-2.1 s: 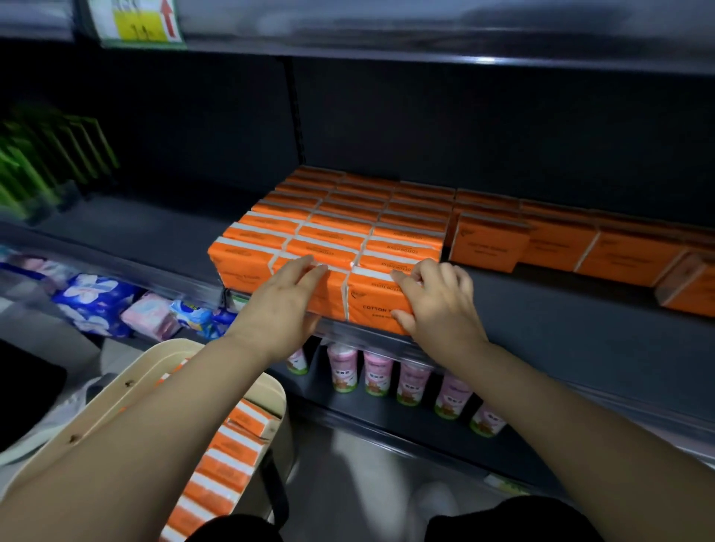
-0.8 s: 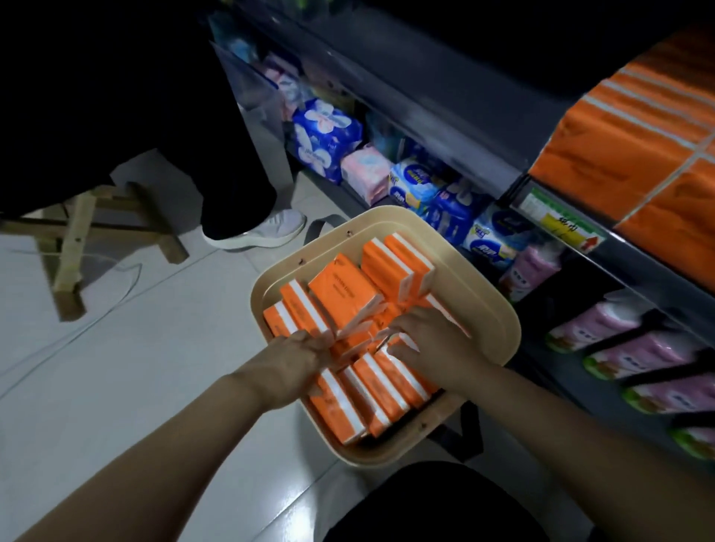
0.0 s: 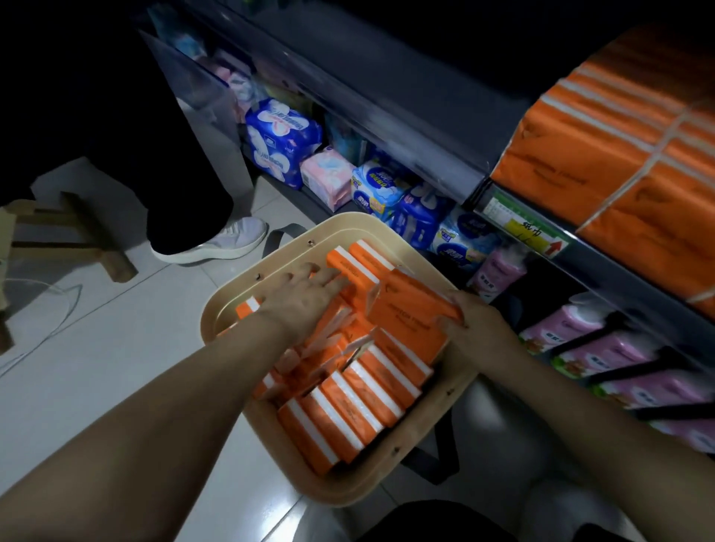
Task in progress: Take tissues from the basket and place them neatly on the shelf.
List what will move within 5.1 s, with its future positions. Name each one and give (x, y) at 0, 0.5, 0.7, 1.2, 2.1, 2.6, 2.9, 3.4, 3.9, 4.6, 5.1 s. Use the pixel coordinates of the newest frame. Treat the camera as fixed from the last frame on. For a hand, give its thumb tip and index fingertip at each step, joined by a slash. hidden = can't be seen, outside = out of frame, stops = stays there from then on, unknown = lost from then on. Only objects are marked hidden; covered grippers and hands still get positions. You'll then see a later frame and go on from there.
orange tissue pack: (413, 315) (441, 319) (452, 316) (598, 327) outside outside outside outside stops
orange tissue pack: (327, 318) (337, 320) (355, 301) (449, 303) outside outside outside outside outside outside outside
left hand: (329, 304)/(351, 270) (334, 306)/(344, 280) (363, 296)/(350, 262) (481, 302)/(449, 234) outside outside outside outside outside outside outside
right hand: (434, 315)/(434, 296) (464, 318)/(462, 304) (477, 317)/(474, 303) (646, 335)/(643, 290) outside outside outside outside outside outside outside

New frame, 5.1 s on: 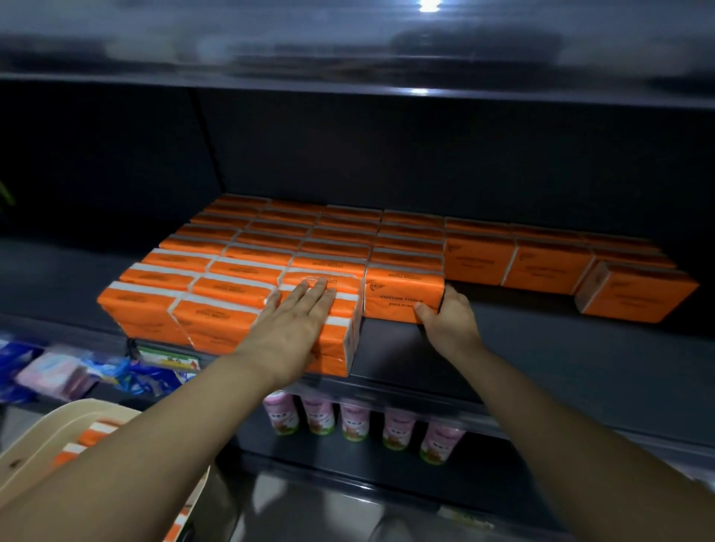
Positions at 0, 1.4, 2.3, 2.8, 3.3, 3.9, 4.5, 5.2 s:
orange tissue pack: hidden outside outside outside (61, 540) (41, 519) (99, 462) (447, 364)
orange tissue pack: hidden outside outside outside outside outside outside (282, 399)
left hand: (307, 343)/(334, 277) outside outside/(11, 517) outside outside outside outside (260, 379)/(260, 363)
right hand: (418, 301)/(436, 289) (90, 495)/(99, 482) outside/(50, 507) (82, 529)/(95, 484) (102, 519)/(117, 478) (94, 495)/(108, 454) (178, 424)/(188, 383) (475, 361)/(482, 342)

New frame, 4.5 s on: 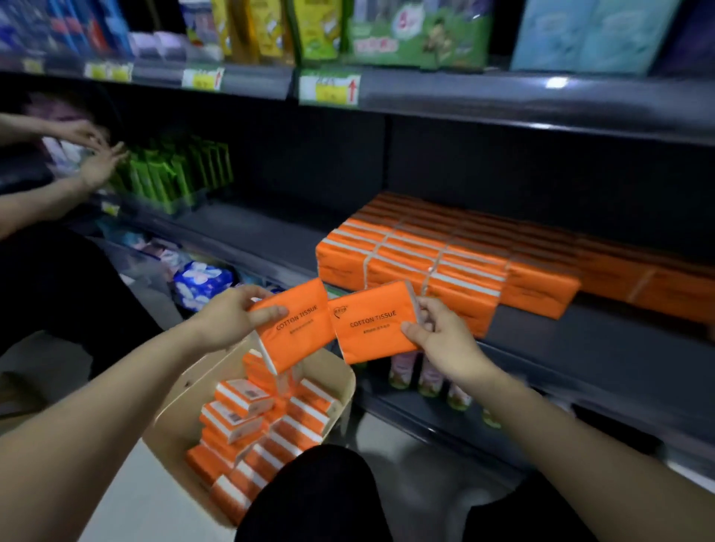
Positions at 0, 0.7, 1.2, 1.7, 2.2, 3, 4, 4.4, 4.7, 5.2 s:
orange tissue pack: (375, 322) (595, 329) (545, 298) (565, 287) (565, 287) (565, 287) hidden hidden hidden hidden
orange tissue pack: (294, 325) (464, 325) (479, 323) (504, 324) (572, 335) (535, 314) hidden hidden hidden hidden
orange tissue pack: hidden hidden hidden hidden hidden hidden (243, 434) (243, 434) (251, 422) (268, 383)
left hand: (289, 308)/(278, 305) (457, 305)/(456, 296) (471, 301)/(471, 286) (498, 303)/(499, 294) (493, 309)/(495, 276) (471, 313)/(485, 281) (220, 438)/(218, 424) (247, 426)/(255, 396) (258, 424)/(261, 398) (257, 390)/(252, 366)
right hand: (401, 321)/(402, 301) (613, 340)/(620, 330) (556, 316)/(573, 306) (575, 303)/(575, 299) (586, 339)/(607, 327) (547, 321)/(575, 319) (309, 391)/(311, 380) (298, 413)/(305, 404) (313, 418)/(313, 406) (285, 377)/(281, 361)

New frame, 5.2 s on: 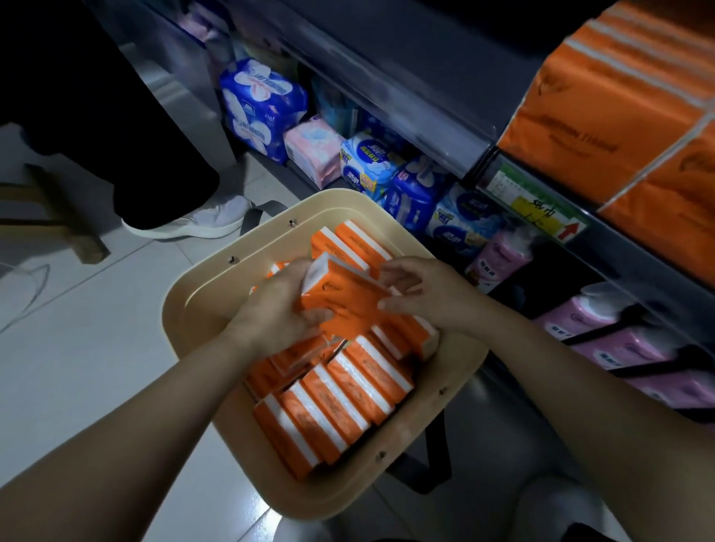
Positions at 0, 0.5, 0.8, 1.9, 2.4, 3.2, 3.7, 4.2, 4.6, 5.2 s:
orange tissue pack: (344, 296) (313, 312) (302, 290) outside outside hidden outside outside outside outside
orange tissue pack: (418, 331) (396, 309) (396, 303) outside outside outside stops
left hand: (331, 310)/(327, 269) (311, 313)/(289, 255) (301, 296)/(262, 247) unknown
right hand: (377, 304)/(372, 272) (413, 322)/(413, 328) (426, 299)/(411, 274) outside outside unknown

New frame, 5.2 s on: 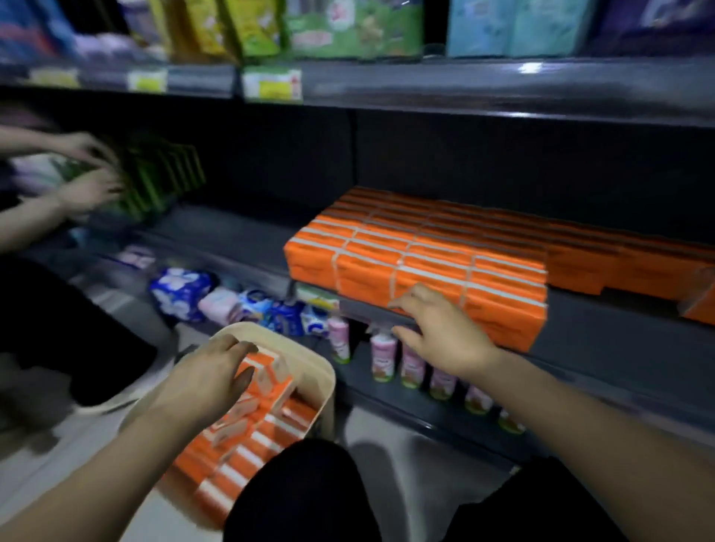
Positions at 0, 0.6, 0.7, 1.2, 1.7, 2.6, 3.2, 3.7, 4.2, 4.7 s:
orange tissue pack: hidden (271, 427) (271, 427) (277, 432) (261, 403) (282, 371) (285, 353) (309, 339) (501, 345) (675, 343)
orange tissue pack: hidden (267, 452) (267, 452) (267, 452) (267, 452) (275, 454) (238, 393) (220, 366) (381, 343) (552, 299)
left hand: (247, 384)/(249, 366) (202, 421)/(200, 396) (204, 418)/(201, 396) (230, 434)/(232, 414) (248, 420)/(238, 388) (265, 464)/(270, 438) (230, 402)/(221, 396) (211, 355)/(214, 339) (369, 344)/(370, 303) (526, 296)/(531, 255)
right hand: (391, 325)/(383, 296) (266, 370)/(260, 351) (256, 377)/(253, 361) (269, 444)/(261, 420) (267, 403)/(263, 397) (288, 372)/(283, 356) (290, 357)/(291, 345) (314, 336)/(308, 292) (506, 339)/(491, 288) (683, 343)/(680, 297)

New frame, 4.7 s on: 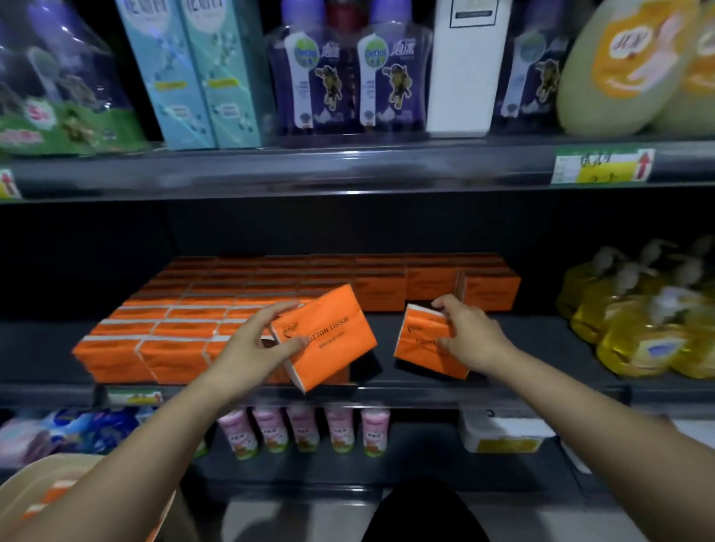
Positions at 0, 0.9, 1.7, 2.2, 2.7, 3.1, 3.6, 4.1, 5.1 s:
orange tissue pack: (433, 341) (374, 299) (380, 289) (380, 289) hidden hidden hidden hidden hidden
orange tissue pack: (325, 336) (328, 283) (399, 319) (381, 314) (375, 313) (375, 313) hidden hidden hidden
orange tissue pack: (85, 490) (85, 490) (85, 490) (85, 490) (85, 490) (85, 490) (85, 490) (85, 490) (30, 524)
left hand: (307, 340)/(304, 302) (311, 283)/(305, 272) (333, 323)/(326, 305) (331, 324)/(325, 306) (280, 343)/(280, 335) (21, 523)/(28, 513) outside outside outside
right hand: (438, 339)/(430, 303) (382, 296)/(378, 268) (409, 328)/(417, 310) (394, 317)/(407, 308) (378, 301)/(383, 283) (206, 399)/(203, 379) (77, 507)/(77, 480) (50, 524)/(57, 490) outside

